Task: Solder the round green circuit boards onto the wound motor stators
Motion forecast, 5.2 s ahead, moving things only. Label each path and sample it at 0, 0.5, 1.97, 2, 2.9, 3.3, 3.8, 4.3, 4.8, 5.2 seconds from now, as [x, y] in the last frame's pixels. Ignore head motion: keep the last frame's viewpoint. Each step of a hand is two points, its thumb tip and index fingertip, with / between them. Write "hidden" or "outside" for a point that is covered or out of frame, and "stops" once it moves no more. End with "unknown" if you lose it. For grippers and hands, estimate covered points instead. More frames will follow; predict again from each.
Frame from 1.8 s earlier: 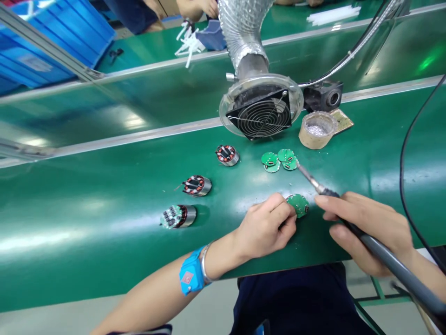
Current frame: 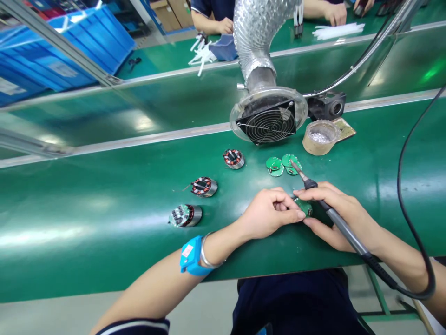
soldering iron: [329, 210] [320, 215] [357, 244] [357, 244] [337, 211] [327, 208] [326, 213] [328, 210] [338, 206] [318, 224]
stator with green circuit board: [303, 207] [296, 211] [300, 209] [300, 209] [295, 210] [295, 209] [297, 209] [300, 213] [300, 213] [298, 216]
left hand: [307, 216]/[300, 217] [296, 209]/[289, 213] [291, 209]/[290, 213] [291, 209]/[290, 212] [303, 224]/[290, 210] [289, 218]/[289, 209] [295, 219]/[289, 210] [294, 222]/[290, 214] [307, 228]/[305, 208] [303, 226]/[304, 203]
right hand: [311, 215]/[300, 199] [305, 206]/[293, 205] [343, 234]/[321, 228] [343, 234]/[321, 228] [314, 212]/[308, 214] [302, 200]/[294, 203] [303, 218]/[298, 207] [303, 225]/[301, 209] [308, 240]/[311, 200] [302, 226]/[305, 208]

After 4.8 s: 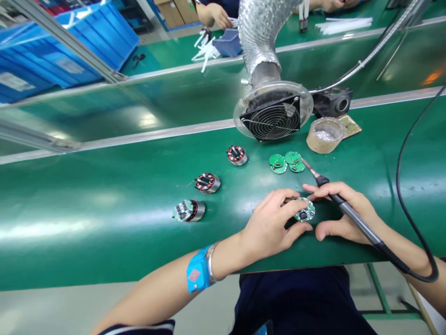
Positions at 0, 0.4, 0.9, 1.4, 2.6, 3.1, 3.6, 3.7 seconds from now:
soldering iron: [343, 205] [322, 223] [322, 227] [326, 225] [327, 225] [325, 227] [335, 218] [334, 220]
stator with green circuit board: [304, 210] [323, 207] [319, 206] [295, 210] [292, 212] [294, 213] [295, 216] [295, 219]
left hand: [310, 225]/[309, 206] [306, 224]/[308, 201] [309, 224]/[307, 207] [290, 212]/[291, 206] [288, 214]/[286, 217] [294, 213]/[293, 206] [299, 231]/[295, 208] [302, 227]/[294, 211]
right hand: [311, 237]/[315, 198] [305, 224]/[309, 206] [308, 224]/[305, 199] [300, 224]/[306, 198] [302, 224]/[305, 203] [302, 224]/[302, 205] [304, 228]/[310, 199] [304, 228]/[309, 201]

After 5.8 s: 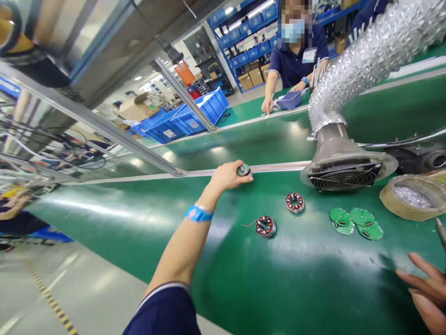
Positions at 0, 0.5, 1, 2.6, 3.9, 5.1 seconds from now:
soldering iron: hidden outside outside [423, 289] outside [425, 334]
stator with green circuit board: [243, 170] [268, 147] [222, 170] stops
wound motor stator: [295, 203] [295, 203] [336, 269] [376, 295] [381, 303] [382, 310]
left hand: [253, 180]/[243, 172] [278, 167]/[273, 154] [348, 297]/[327, 256] [377, 328]/[362, 304] [360, 313]/[326, 302] [334, 232]/[331, 234]

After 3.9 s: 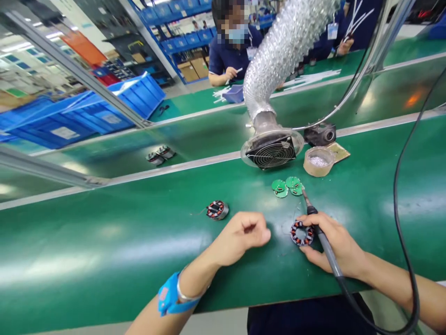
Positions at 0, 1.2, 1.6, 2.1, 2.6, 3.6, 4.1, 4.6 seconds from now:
soldering iron: [323, 238] [321, 239] [332, 232] [331, 236] [330, 244] [324, 254] [368, 302] [360, 304]
round green circuit board: [279, 186] [279, 186] [282, 204] [290, 212] [303, 234] [304, 236] stops
round green circuit board: [282, 193] [282, 193] [282, 208] [282, 205] stops
left hand: [278, 236]/[263, 243] [271, 195]/[271, 199] [276, 191]/[275, 195] [293, 206]/[285, 208] [290, 236]/[288, 235] [300, 241]/[294, 241] [300, 242]/[296, 245] [298, 242]/[296, 245]
right hand: [306, 244]/[303, 226] [312, 247]/[303, 229] [304, 234]/[311, 214] [303, 229]/[307, 216] [316, 241]/[304, 234] [315, 244]/[296, 239] [365, 296]/[342, 276] [352, 291]/[333, 274]

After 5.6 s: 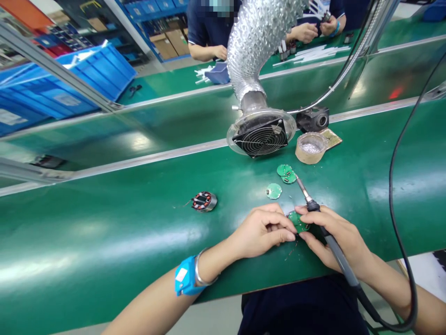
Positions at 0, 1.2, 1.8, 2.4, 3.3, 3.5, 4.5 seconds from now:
soldering iron: [330, 240] [376, 268] [371, 269] [371, 277] [327, 227] [326, 225] [322, 230]
left hand: [296, 237]/[295, 236] [293, 231]/[295, 235] [291, 230]/[295, 234] [291, 230]/[293, 234] [298, 245]/[303, 244] [301, 229]/[297, 233] [287, 223]/[286, 227]
right hand: [309, 232]/[302, 222] [360, 262]/[344, 239] [354, 267]/[337, 253] [358, 267]/[339, 259] [306, 225]/[298, 212] [307, 226]/[298, 211] [309, 218]/[290, 210]

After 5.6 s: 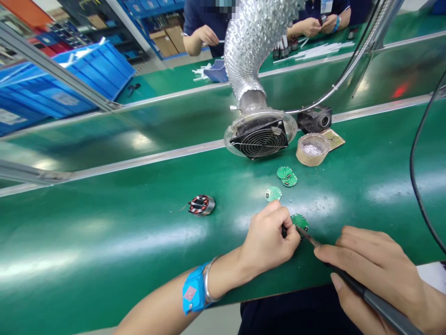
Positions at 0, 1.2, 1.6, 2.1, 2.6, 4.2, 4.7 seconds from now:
soldering iron: [355, 286] [337, 246] [321, 244] [327, 245] [325, 244] [302, 223] [298, 219]
wound motor stator: [299, 229] [287, 232] [286, 234] [286, 233] [292, 234] hidden hidden
round green circuit board: [300, 223] [294, 226] [291, 231] [294, 232] [297, 231] [293, 224] [293, 225]
left hand: [288, 227]/[286, 235] [301, 239]/[288, 227] [295, 236]/[289, 230] [290, 242]/[291, 225] [291, 243]/[292, 225] unknown
right hand: [340, 271]/[318, 261] [310, 236]/[300, 241] [293, 223]/[287, 226] [305, 239]/[294, 233] [298, 245]/[294, 228] [283, 240]/[283, 214] [284, 247]/[287, 217]

